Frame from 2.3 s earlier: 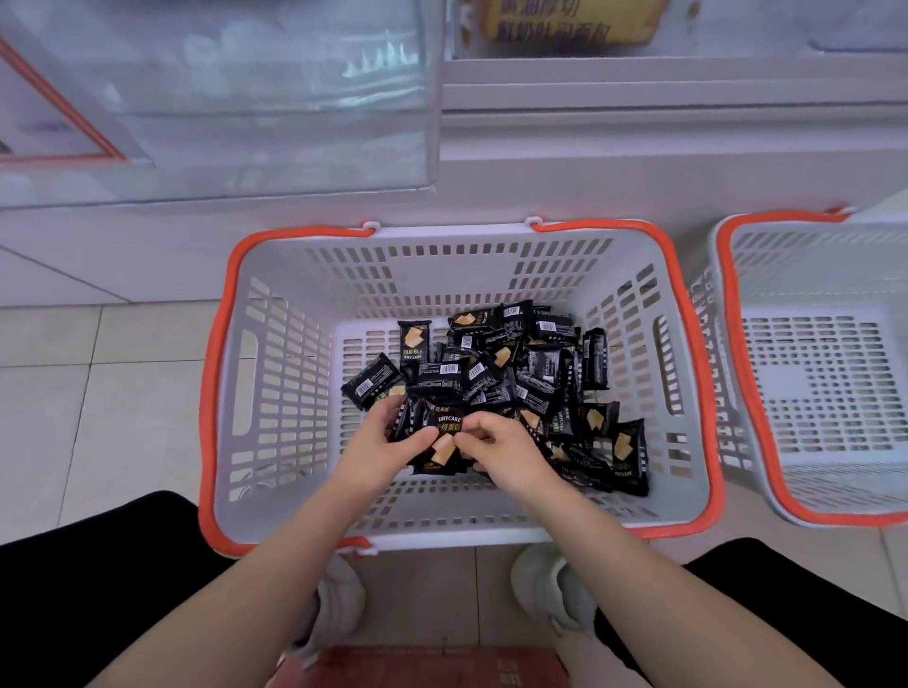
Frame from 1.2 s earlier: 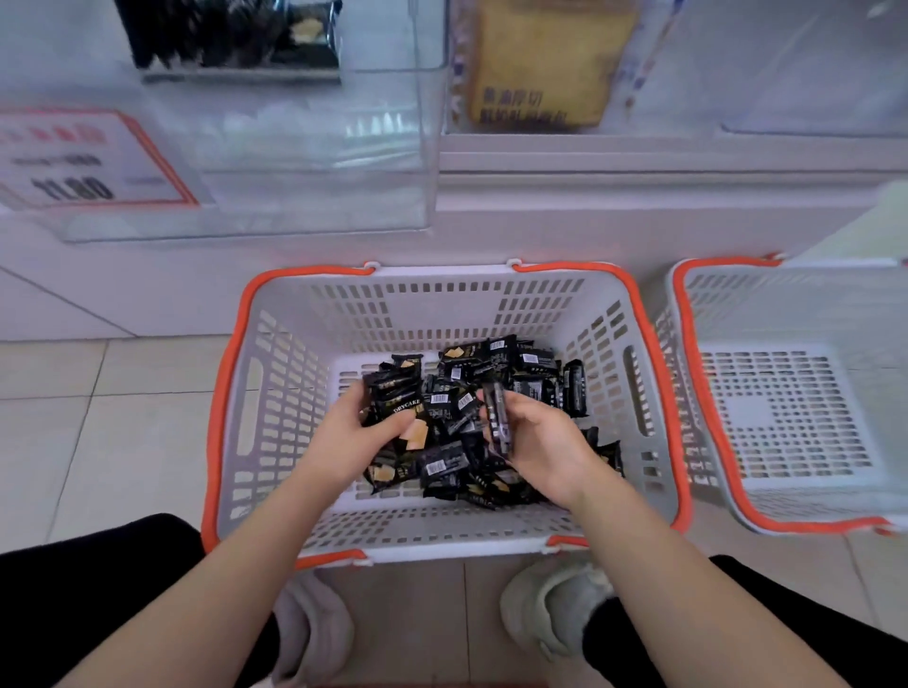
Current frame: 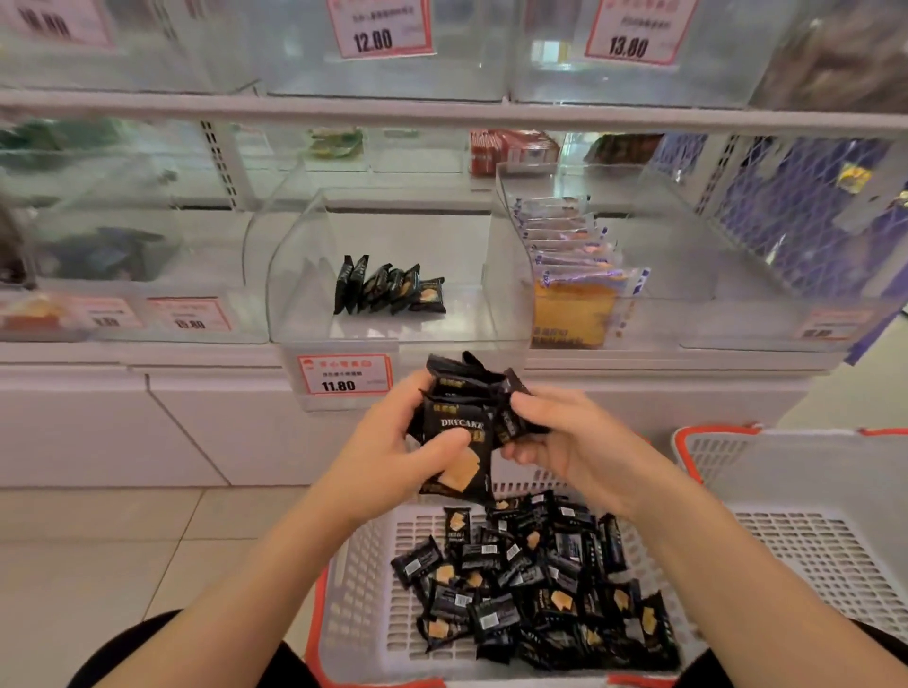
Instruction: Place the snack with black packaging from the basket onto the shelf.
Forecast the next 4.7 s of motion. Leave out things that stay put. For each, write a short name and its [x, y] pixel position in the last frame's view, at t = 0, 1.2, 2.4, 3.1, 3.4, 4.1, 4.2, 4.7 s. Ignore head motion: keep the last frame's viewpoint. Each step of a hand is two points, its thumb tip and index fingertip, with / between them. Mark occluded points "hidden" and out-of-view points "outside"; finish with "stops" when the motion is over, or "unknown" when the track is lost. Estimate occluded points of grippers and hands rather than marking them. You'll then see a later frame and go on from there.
bunch of black snack packets: [461, 426] [478, 296] [427, 295] [414, 287] [420, 284] [420, 284] hidden hidden
left hand: [467, 432]/[473, 386] [424, 295]/[435, 296] [409, 297]/[393, 264] [388, 277]/[386, 262] [423, 297]/[430, 293] [500, 612]/[494, 609] [495, 608]/[492, 606] [494, 604]/[489, 574]
right hand: [507, 398]/[481, 411] [448, 276]/[500, 249] [421, 297]/[421, 262] [401, 278]/[414, 264] [442, 314]/[468, 323] [564, 583]/[579, 595] [570, 576]/[579, 567] [565, 575]/[566, 556]

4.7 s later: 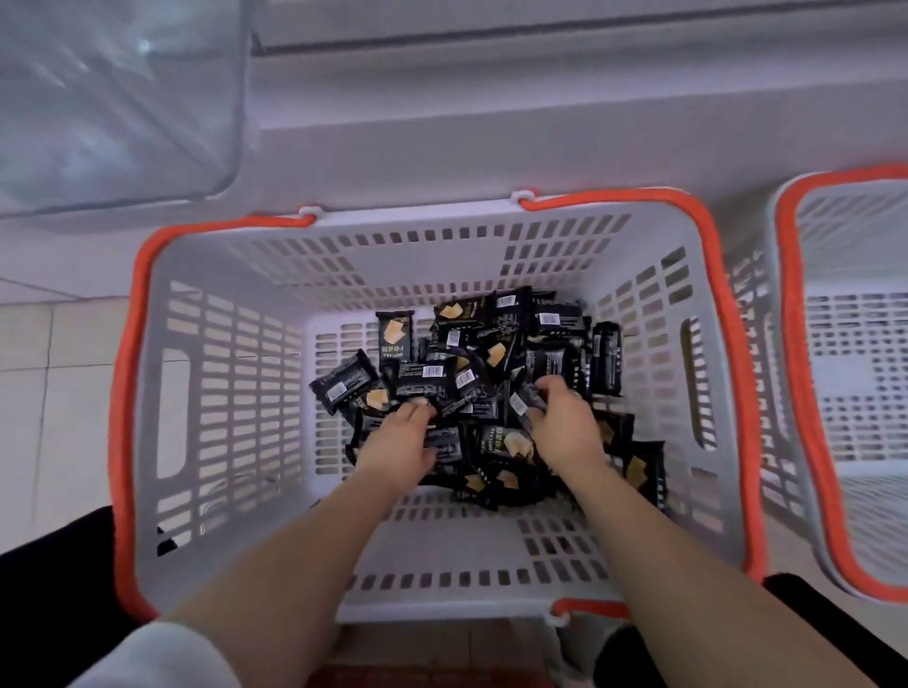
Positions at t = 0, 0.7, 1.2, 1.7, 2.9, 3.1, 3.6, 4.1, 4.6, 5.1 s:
bunch of black snack packets: [528, 403] [561, 405] [442, 457] [455, 474] [473, 474] [475, 474] [501, 454] [531, 434] [495, 491] [345, 665]
left hand: [434, 442]/[433, 402] [416, 406]/[450, 401] [417, 434]/[435, 438] [422, 413]/[455, 449] [453, 445]/[464, 441] [436, 420]/[453, 437] [383, 446]/[369, 426] [410, 383]/[410, 349] [359, 472]/[363, 410] [205, 539]/[78, 464]
right hand: [531, 408]/[538, 379] [586, 370]/[508, 389] [442, 464]/[438, 462] [465, 487]/[455, 434] [475, 498]/[474, 462] [463, 501]/[474, 462] [488, 447]/[489, 434] [528, 436]/[509, 398] [493, 522]/[476, 424] outside/[398, 634]

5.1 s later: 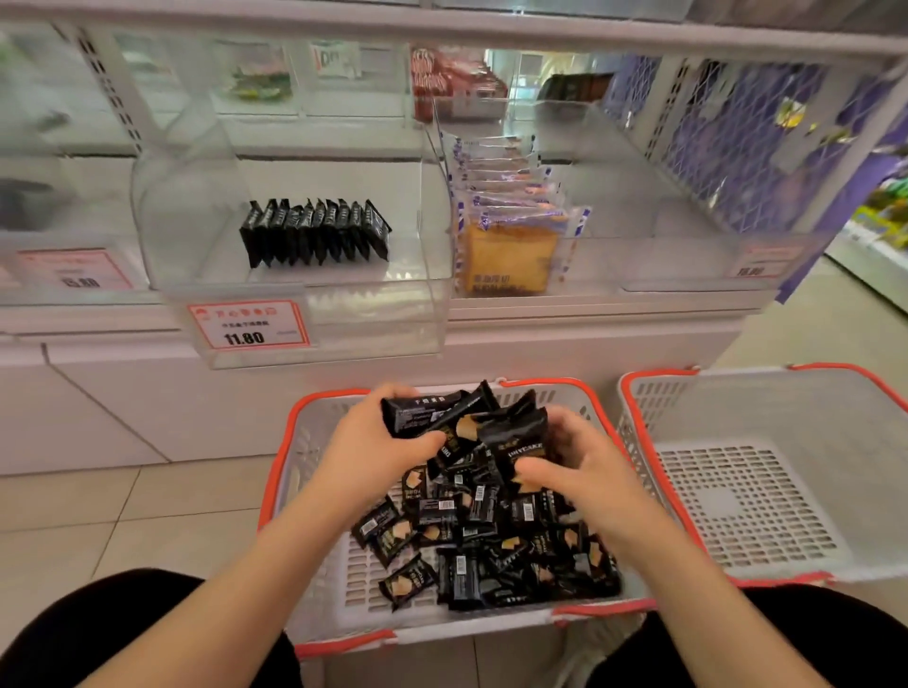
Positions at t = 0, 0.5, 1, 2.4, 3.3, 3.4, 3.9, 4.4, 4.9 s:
bunch of black snack packets: [497, 434] [452, 415] [484, 375] [377, 213] [387, 188] [380, 198] [370, 233] [374, 235] [358, 222]
left hand: [443, 433]/[426, 400] [432, 390]/[423, 381] [373, 355]/[375, 315] [337, 164]/[379, 151] [343, 236]/[375, 232] [341, 233]/[371, 232] [349, 234]/[339, 202] [341, 241]/[351, 204] [327, 231]/[325, 206]
right hand: [509, 464]/[509, 419] [460, 440]/[454, 400] [469, 362]/[460, 366] [339, 194]/[329, 156] [379, 189]/[398, 153] [377, 195]/[393, 161] [374, 220]/[374, 196] [382, 223]/[375, 207] [376, 207]/[365, 203]

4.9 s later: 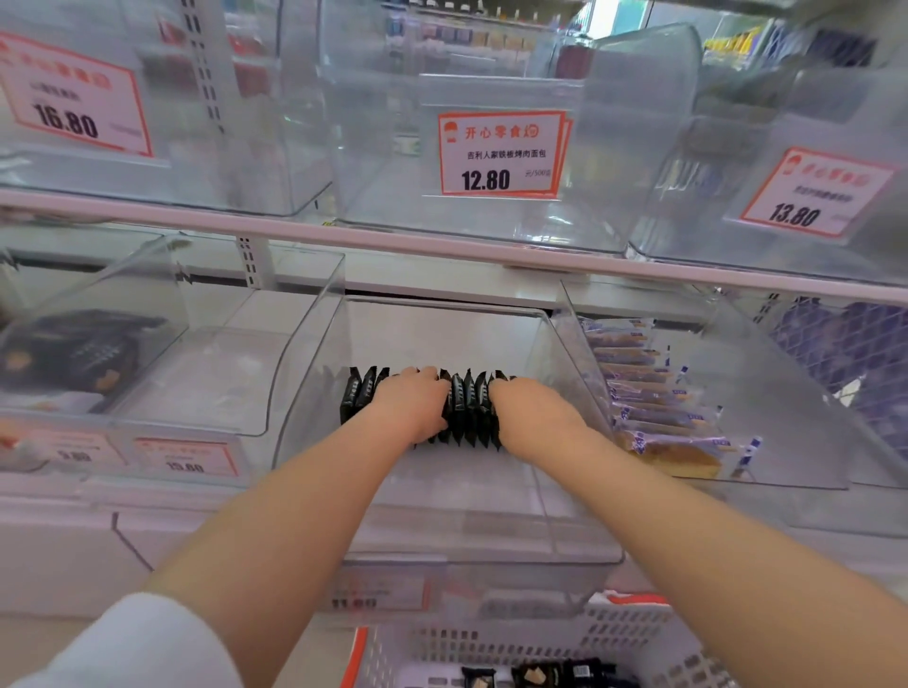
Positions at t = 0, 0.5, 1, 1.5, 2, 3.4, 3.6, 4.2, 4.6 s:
bunch of black snack packets: [480, 409] [499, 402] stops
left hand: [445, 415]/[442, 382] [604, 591]/[594, 575] outside outside outside outside outside outside outside
right hand: [517, 413]/[498, 400] [622, 578]/[626, 606] outside outside outside outside outside outside outside

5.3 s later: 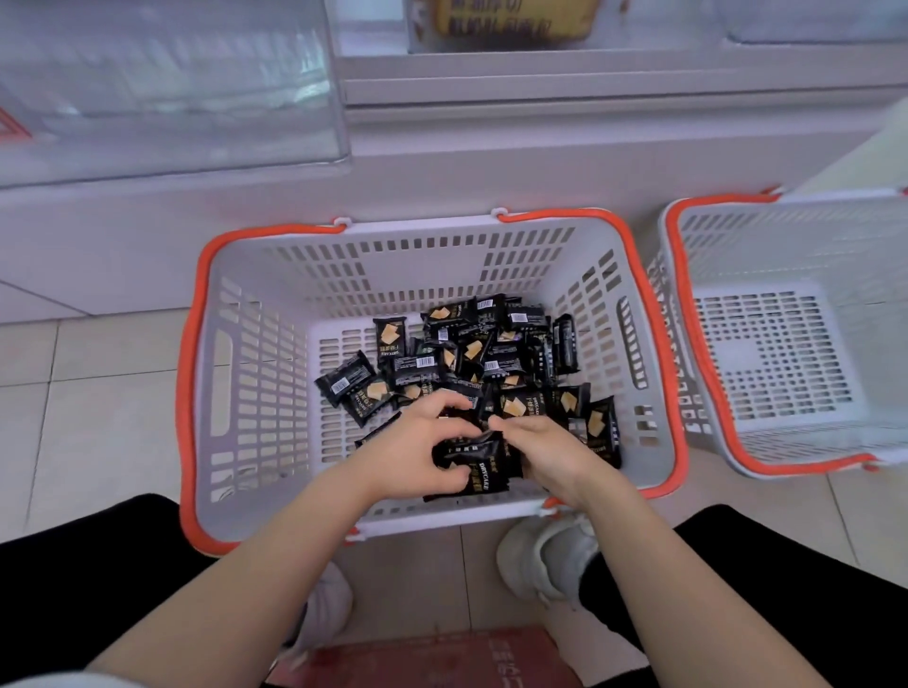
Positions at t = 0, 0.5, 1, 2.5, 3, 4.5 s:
bunch of black snack packets: [471, 457] [437, 443] [435, 405] outside outside outside
left hand: [467, 466]/[482, 426] [447, 436]/[431, 401] [437, 393]/[435, 392] outside outside [277, 359]/[298, 347]
right hand: [482, 421]/[470, 439] [581, 421]/[559, 424] [588, 412]/[570, 382] outside outside [296, 314]/[306, 335]

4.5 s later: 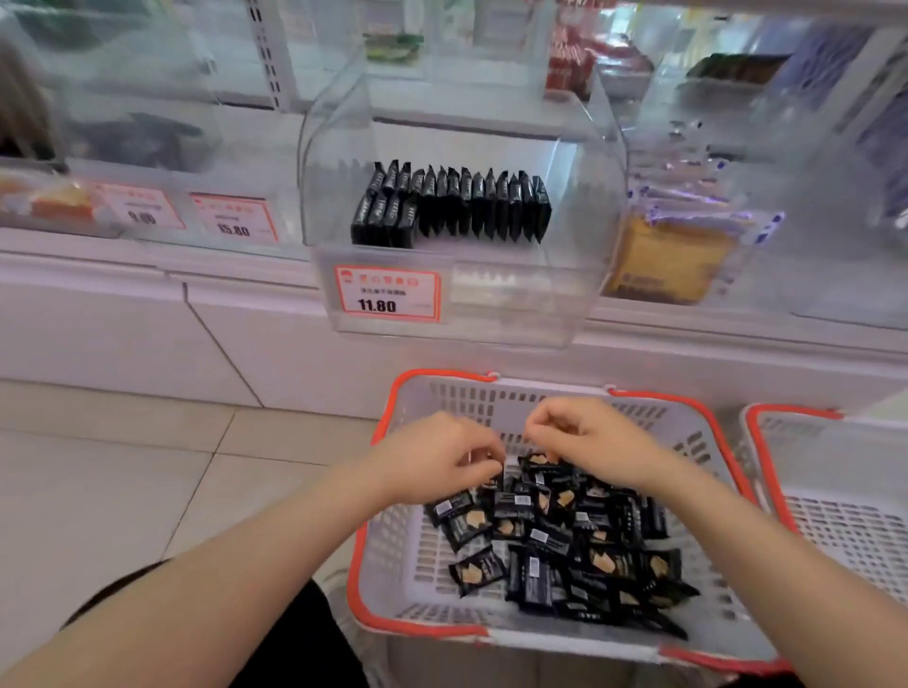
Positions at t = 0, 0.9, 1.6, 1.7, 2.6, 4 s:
bunch of black snack packets: hidden [602, 562] [614, 534] [620, 528] [533, 564] [574, 520]
left hand: [500, 459]/[505, 455] [482, 572]/[477, 573] [505, 556]/[497, 552] [504, 529]/[501, 534] [540, 551]/[519, 537] [593, 535]/[561, 488]
right hand: [523, 432]/[526, 446] [597, 577]/[584, 568] [618, 501]/[580, 524] [618, 496]/[585, 520] [578, 533]/[576, 548] [581, 516]/[619, 445]

